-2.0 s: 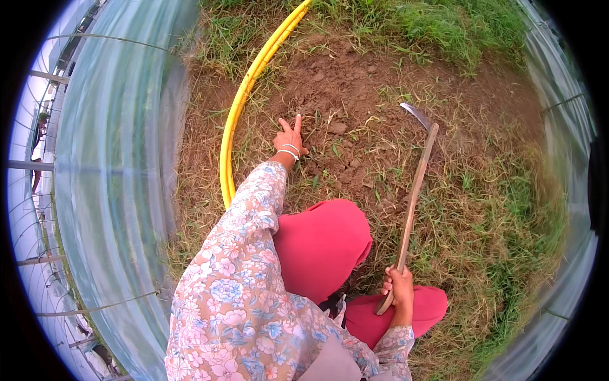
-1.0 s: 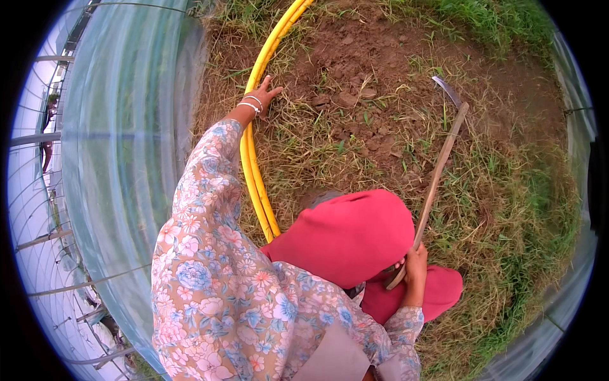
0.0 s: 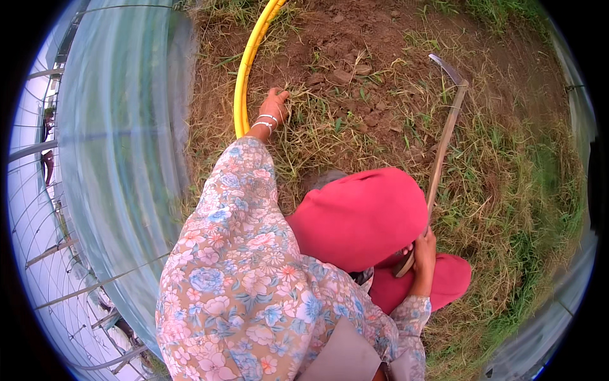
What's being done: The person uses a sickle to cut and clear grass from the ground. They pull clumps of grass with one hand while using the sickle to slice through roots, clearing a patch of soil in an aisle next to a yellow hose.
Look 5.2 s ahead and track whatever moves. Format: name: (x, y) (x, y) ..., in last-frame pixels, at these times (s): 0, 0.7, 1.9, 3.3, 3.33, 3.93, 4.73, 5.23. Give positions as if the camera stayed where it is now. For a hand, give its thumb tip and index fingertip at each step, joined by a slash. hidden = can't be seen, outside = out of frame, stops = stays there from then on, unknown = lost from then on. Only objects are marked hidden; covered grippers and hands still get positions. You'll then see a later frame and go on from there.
wooden-handled sickle: (442, 152) (445, 153) (517, 189) (418, 57) (417, 61) (361, 51) (335, 67) (411, 25)
yellow hose: (242, 90) (242, 90) (242, 90) (249, 45) (252, 45) (235, 52) (188, 53) (188, 53)
bunch of loose grass stalks: (297, 114) (292, 162) (430, 130) hidden hidden hidden hidden hidden
left hand: (290, 112)/(289, 94) (285, 176)/(286, 160) (400, 159)/(415, 125) (262, 72)/(246, 60) (263, 72)/(248, 61) (235, 65)/(231, 64) (366, 58)/(378, 34) (458, 84)/(461, 71)
right hand: (415, 229)/(416, 227) (416, 224)/(418, 223) (445, 233)/(450, 234) (390, 148)/(390, 158) (388, 152)/(390, 162) (351, 132)/(353, 143) (340, 147)/(346, 158) (380, 118)/(379, 129)

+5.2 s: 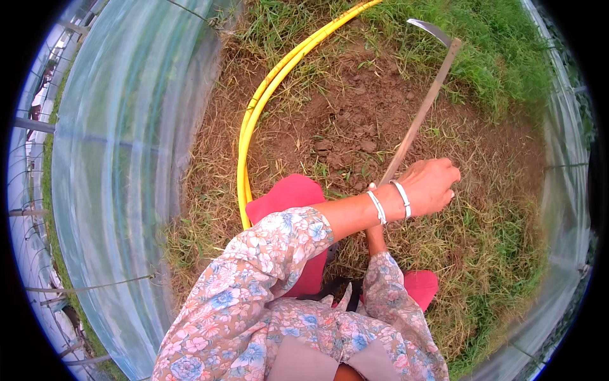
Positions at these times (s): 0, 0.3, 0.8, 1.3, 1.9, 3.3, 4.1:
wooden-handled sickle: (420, 116) (342, 153) (385, 159) (340, 142) (337, 143) (342, 179) (380, 204)
uprooted grass tuft: hidden hidden hidden hidden (306, 88) (321, 150) (325, 124)
left hand: (449, 195)/(454, 183) (459, 212)/(460, 206) (465, 233)/(468, 229) (459, 223)/(460, 218) (455, 225)/(456, 220) (456, 232)/(457, 230) (328, 129)/(319, 118)
right hand: (372, 195)/(369, 203) (330, 211)/(329, 218) (361, 236)/(362, 242) (332, 207)/(330, 218) (338, 209)/(336, 218) (340, 253)/(342, 258) (357, 277)/(358, 283)

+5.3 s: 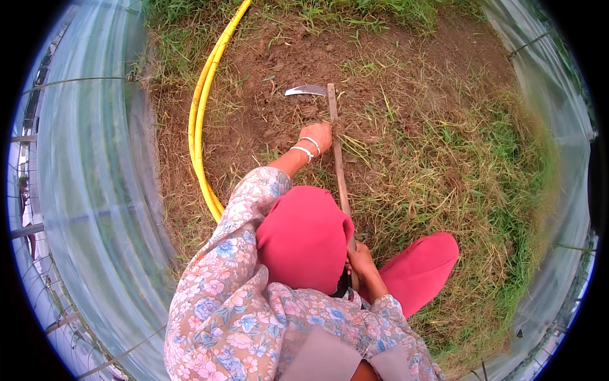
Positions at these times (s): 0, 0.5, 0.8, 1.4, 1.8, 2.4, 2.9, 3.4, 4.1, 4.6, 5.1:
wooden-handled sickle: (339, 167) (338, 131) (316, 163) (333, 113) (355, 109) (330, 100) (335, 44) (371, 78) (378, 67) (340, 142) (338, 176)
left hand: (326, 130)/(323, 130) (238, 179)/(226, 168) (249, 171)/(238, 156) (323, 117)/(327, 89) (368, 143)/(369, 126) (396, 135)/(395, 124) (407, 144)/(406, 132) (408, 146)/(408, 138) (418, 159)/(420, 151) (422, 166)/(423, 159) (429, 180)/(432, 174)
right hand: (343, 245)/(344, 250) (343, 220)/(345, 221) (349, 240)/(351, 239) (326, 168)/(329, 172) (357, 206)/(360, 203) (330, 170)/(331, 175) (319, 118)/(322, 121) (349, 174)/(350, 171) (350, 167)/(355, 162) (355, 237)/(356, 231) (356, 263)/(357, 259)

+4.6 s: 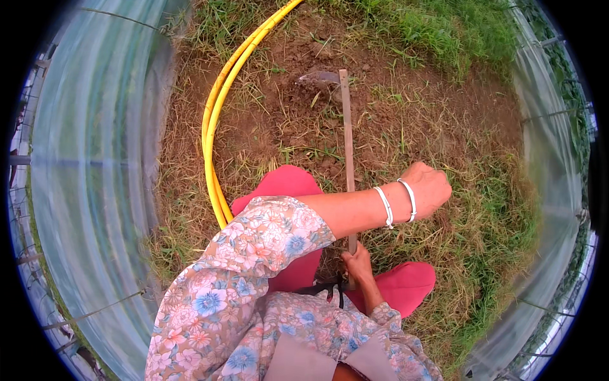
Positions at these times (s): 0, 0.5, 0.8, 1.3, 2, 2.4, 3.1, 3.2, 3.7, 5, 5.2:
wooden-handled sickle: (349, 157) (340, 189) (396, 96) (364, 143) (336, 134) (332, 159) (355, 147) (365, 140) (400, 173) (430, 133) (483, 148)
left hand: (427, 201)/(429, 195) (430, 214)/(433, 210) (431, 218)/(433, 214) (434, 208)/(436, 201) (438, 210)/(440, 205) (434, 212)/(436, 211) (435, 226)/(437, 224) (436, 233)/(437, 230) (444, 251)/(452, 251) (458, 156)/(462, 155) (454, 149)/(457, 148)
right hand: (343, 249)/(344, 244) (339, 274)/(340, 271) (352, 178)/(356, 178) (346, 227)/(346, 227) (335, 224)/(341, 215) (330, 236)/(329, 233) (331, 250)/(335, 249) (329, 248)/(332, 247) (357, 226)/(358, 229) (391, 176)/(388, 177) (414, 147)/(409, 146)

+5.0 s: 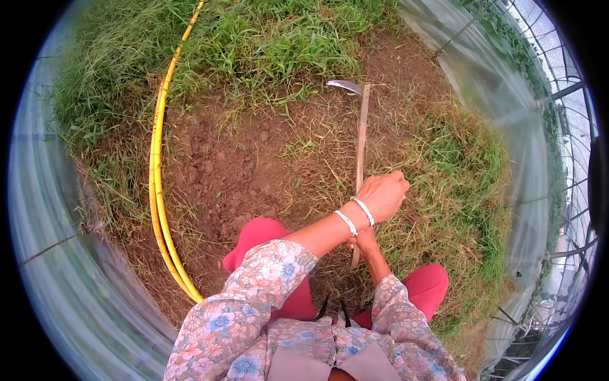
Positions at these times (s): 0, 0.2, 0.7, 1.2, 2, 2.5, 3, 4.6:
wooden-handled sickle: (361, 157) (417, 140) (396, 132) (400, 136) (295, 188) (322, 178) (322, 154) (341, 136)
clump of green grass: (285, 71) (285, 71) (285, 71) (285, 71) (271, 105) (282, 102) (283, 91) (261, 126)
left hand: (399, 195)/(402, 189) (393, 192)/(395, 185) (378, 176)/(381, 168) (382, 184)/(383, 179) (375, 183)/(376, 177) (378, 187)/(379, 181) (379, 192)/(383, 186) (380, 187)/(380, 182)
right hand: (349, 220)/(347, 223) (353, 183)/(348, 185) (341, 188)/(339, 189) (344, 194)/(344, 192) (312, 259)/(314, 256) (324, 246)/(326, 242) (319, 204)/(321, 210) (329, 211)/(327, 211)

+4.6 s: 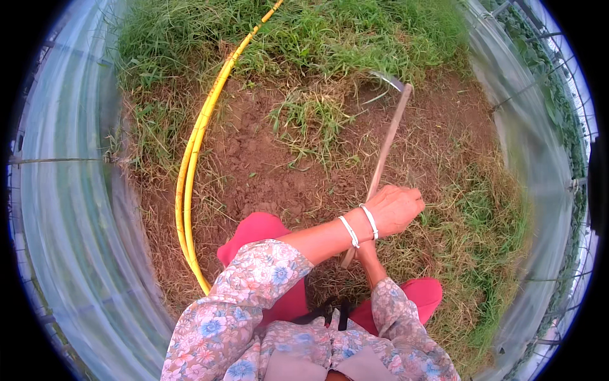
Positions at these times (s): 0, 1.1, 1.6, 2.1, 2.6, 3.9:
wooden-handled sickle: (383, 157) (359, 132) (358, 126) (365, 111) (337, 121) (374, 150)
clump of green grass: (312, 122) (312, 122) (312, 122) (312, 122) (312, 122) (303, 132)
right hand: (350, 225)/(348, 225) (329, 186)/(330, 190) (332, 186)/(334, 191) (335, 172)/(336, 177) (327, 179)/(329, 182) (407, 235)/(410, 227)

